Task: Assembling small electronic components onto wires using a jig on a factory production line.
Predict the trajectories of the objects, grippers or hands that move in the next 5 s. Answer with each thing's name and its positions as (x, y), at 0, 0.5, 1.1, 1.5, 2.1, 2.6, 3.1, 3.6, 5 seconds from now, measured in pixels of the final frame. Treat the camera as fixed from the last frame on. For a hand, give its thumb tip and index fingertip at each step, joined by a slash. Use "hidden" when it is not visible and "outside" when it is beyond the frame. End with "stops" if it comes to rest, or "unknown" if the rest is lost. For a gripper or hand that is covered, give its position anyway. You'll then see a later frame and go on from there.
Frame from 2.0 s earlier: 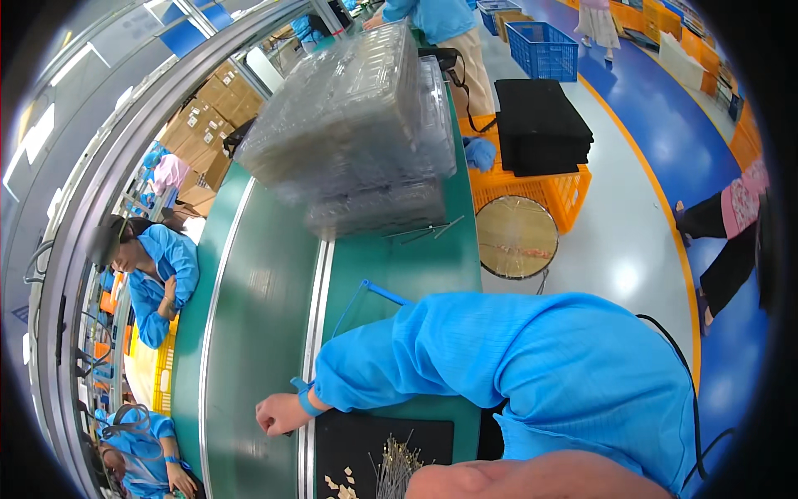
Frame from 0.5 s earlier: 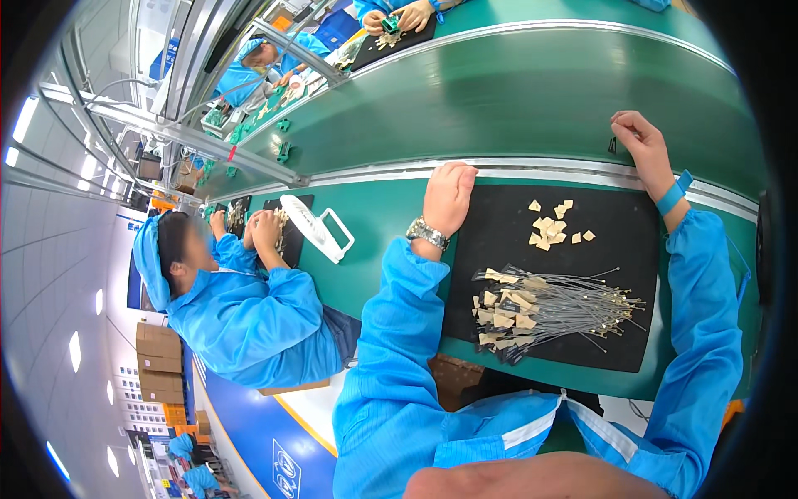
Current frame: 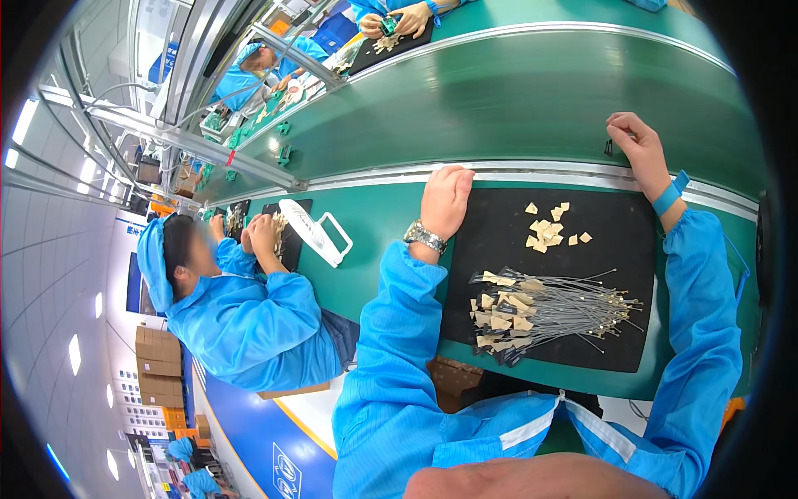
thin gray wire with black tab: (612, 131) (613, 133) (617, 135) (611, 135) (609, 134) (613, 133) (611, 134) (611, 134) (638, 136)
left hand: (469, 176)/(472, 175) (469, 177)/(471, 175) (470, 175)/(471, 174) (459, 179)/(463, 179) (461, 178)/(464, 178) (474, 180)/(472, 177) (475, 180)/(473, 179) (475, 180)/(474, 179) (324, 151)/(295, 155)
right hand: (613, 129)/(613, 131) (613, 130)/(612, 133) (613, 130)/(611, 129) (603, 133)/(602, 132) (603, 132)/(601, 132) (609, 131)/(609, 132) (609, 131)/(610, 133) (610, 131)/(611, 133) (635, 140)/(632, 143)

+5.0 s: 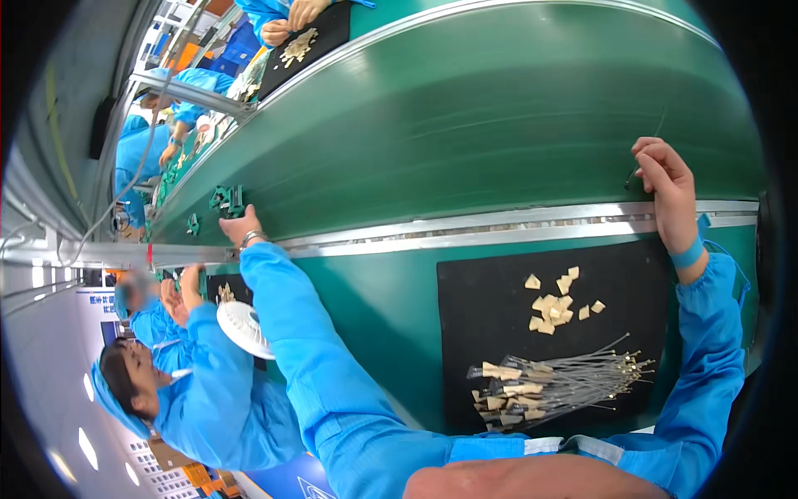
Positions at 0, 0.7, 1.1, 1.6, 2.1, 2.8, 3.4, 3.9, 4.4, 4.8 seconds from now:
thin gray wire with black tab: (648, 152) (629, 160) (619, 147) (613, 180) (601, 216) (601, 215) (624, 202) (623, 176) (612, 191) (617, 193)
green plastic housing: (229, 200) (319, 139) (421, 167) (497, 156) (613, 240) (613, 252) (627, 268) (627, 282) (616, 277) (613, 273)
left hand: (251, 201)/(220, 213) (324, 145)/(314, 153) (424, 154)/(392, 114) (451, 148)/(437, 128) (527, 204)/(489, 150) (548, 218)/(485, 148) (560, 250)/(561, 206) (566, 264)/(573, 209) (559, 261)/(561, 203) (555, 255)/(557, 198)
right hand: (645, 157)/(640, 160) (631, 155)/(628, 154) (616, 153)/(611, 149) (613, 175)/(601, 172) (599, 245)/(586, 252) (599, 236)/(588, 244) (624, 227)/(609, 216) (627, 246)/(611, 231) (619, 249)/(607, 227) (621, 252)/(609, 227)

